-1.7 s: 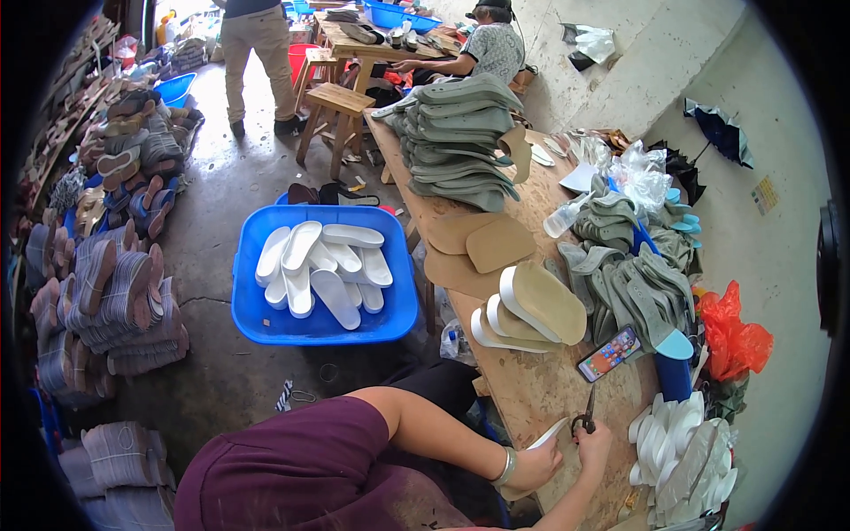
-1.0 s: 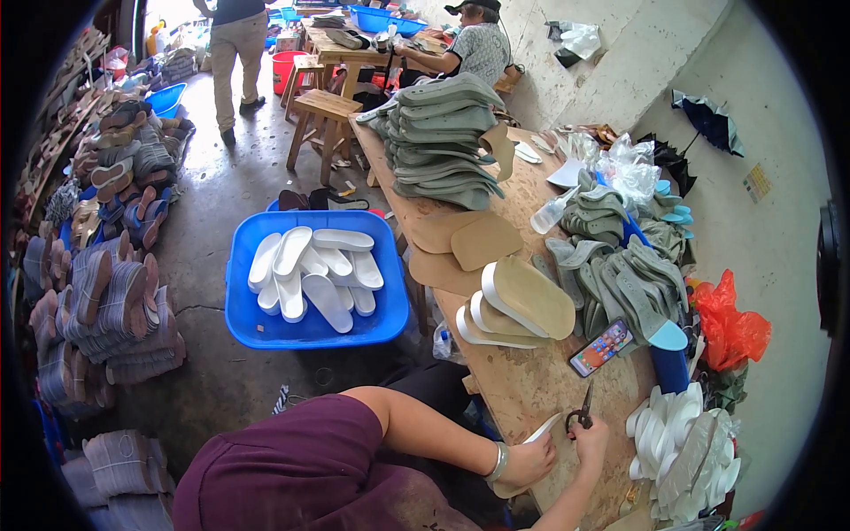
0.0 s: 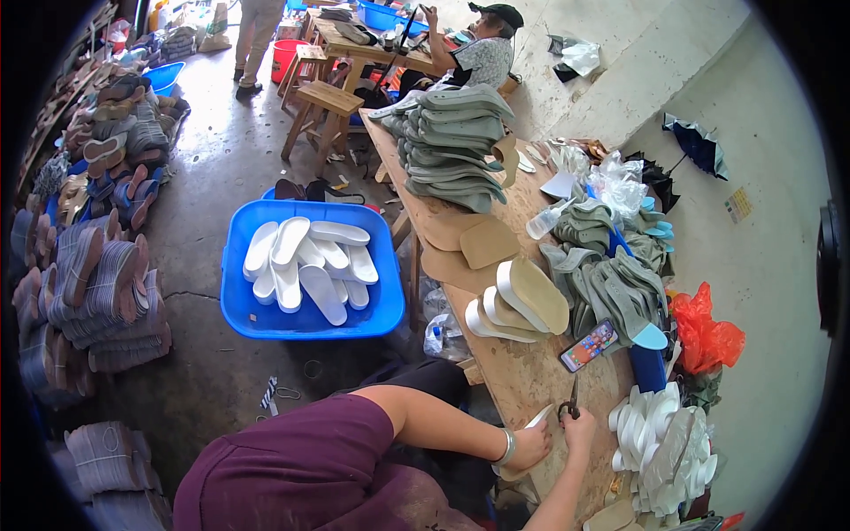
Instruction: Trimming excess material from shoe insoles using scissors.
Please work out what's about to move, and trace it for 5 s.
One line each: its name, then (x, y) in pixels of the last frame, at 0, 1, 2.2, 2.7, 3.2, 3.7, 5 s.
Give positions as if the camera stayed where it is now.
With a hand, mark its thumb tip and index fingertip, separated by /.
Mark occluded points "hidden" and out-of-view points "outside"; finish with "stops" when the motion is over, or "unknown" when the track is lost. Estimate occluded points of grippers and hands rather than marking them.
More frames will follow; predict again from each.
black scissors: (571, 404) (591, 459) (582, 465) (587, 460) (590, 445) (585, 419) (572, 410)
right hand: (568, 416)/(568, 413) (583, 451)/(582, 449) (580, 461)/(582, 454) (586, 456)/(586, 451) (586, 443)/(590, 438) (575, 418)/(578, 413) (558, 408)/(559, 411)

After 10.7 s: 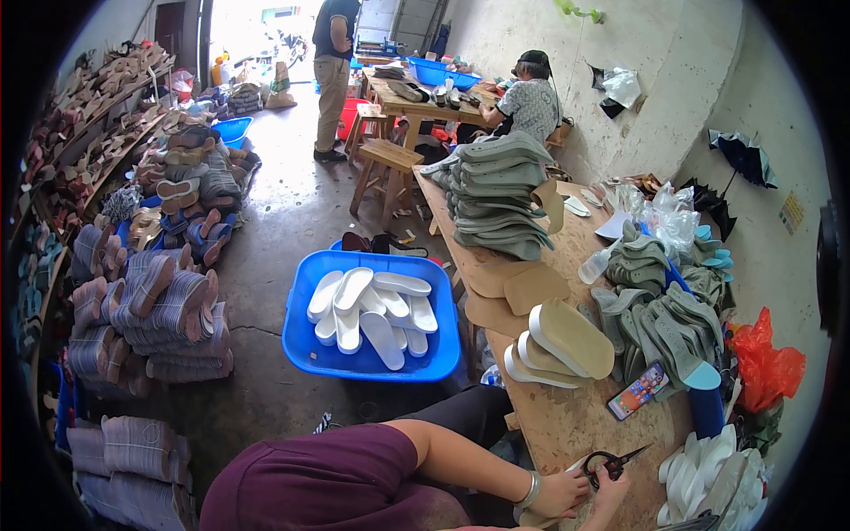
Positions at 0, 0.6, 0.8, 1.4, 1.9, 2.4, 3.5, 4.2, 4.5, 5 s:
black scissors: (615, 465) (615, 464) (616, 465) (622, 461) (630, 457) (628, 459) stops
tan insole with white sole: (566, 485) (566, 484) (566, 485) (567, 496) (580, 494) stops
left hand: (571, 516)/(576, 500) (571, 517)/(576, 501) (571, 519)/(577, 502) (581, 519)/(584, 500) (590, 519)/(596, 497) (587, 519)/(592, 499) stops
right hand: (598, 466)/(605, 464) (600, 467)/(605, 464) (600, 467)/(604, 465) (608, 465)/(614, 461) (616, 465)/(623, 461) (615, 467)/(620, 462) stops

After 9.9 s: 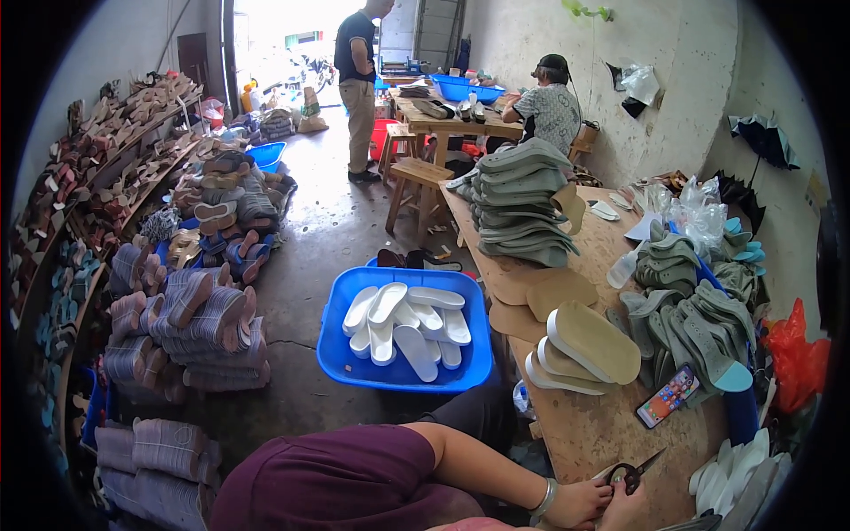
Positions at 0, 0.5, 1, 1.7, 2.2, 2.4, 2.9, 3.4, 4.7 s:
black scissors: (632, 474) (631, 472) (634, 471) (634, 471) (632, 481) (632, 480) (645, 491) (665, 478) (633, 477)
left hand: (597, 527)/(594, 514) (595, 525)/(593, 513) (597, 525)/(595, 513) (597, 525)/(596, 515) outside/(595, 518) outside/(586, 519) outside/(594, 509) stops
right hand: (619, 471)/(628, 476) (619, 469)/(629, 474) (620, 469)/(627, 472) (620, 470)/(628, 474) (620, 475)/(630, 474) (622, 479)/(629, 476) (634, 492)/(641, 487) (649, 476)/(652, 475) (626, 487)/(636, 481)

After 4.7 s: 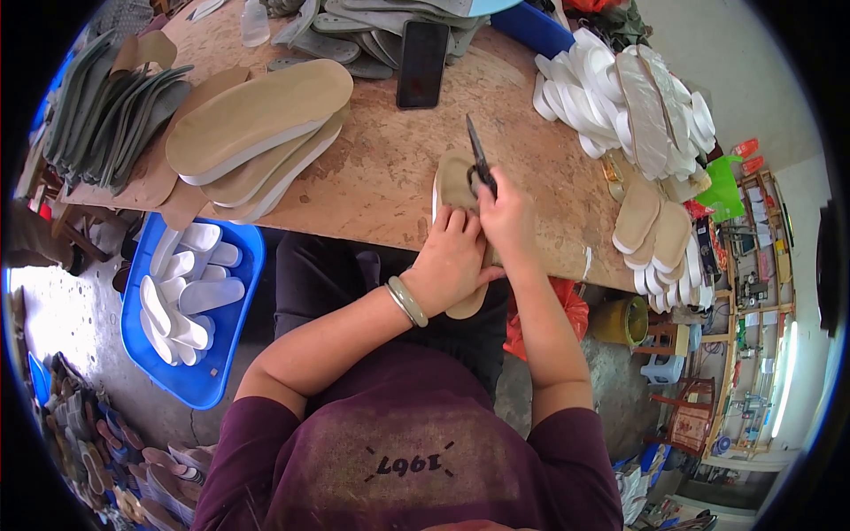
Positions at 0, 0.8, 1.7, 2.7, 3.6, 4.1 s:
black scissors: (481, 166) (548, 129) (450, 172) (515, 187) (530, 152) (535, 151)
tan insole with white sole: (460, 236) (457, 232) (455, 220) (464, 216) stops
left hand: (499, 276)/(478, 230) (503, 255)/(471, 217) (475, 264)/(490, 243) (480, 259)/(494, 244) stops
right hand: (485, 180)/(488, 166) (526, 139)/(531, 134) (462, 181)/(456, 164) (510, 202)/(508, 181) (505, 167)/(505, 151) (515, 168)/(517, 156)

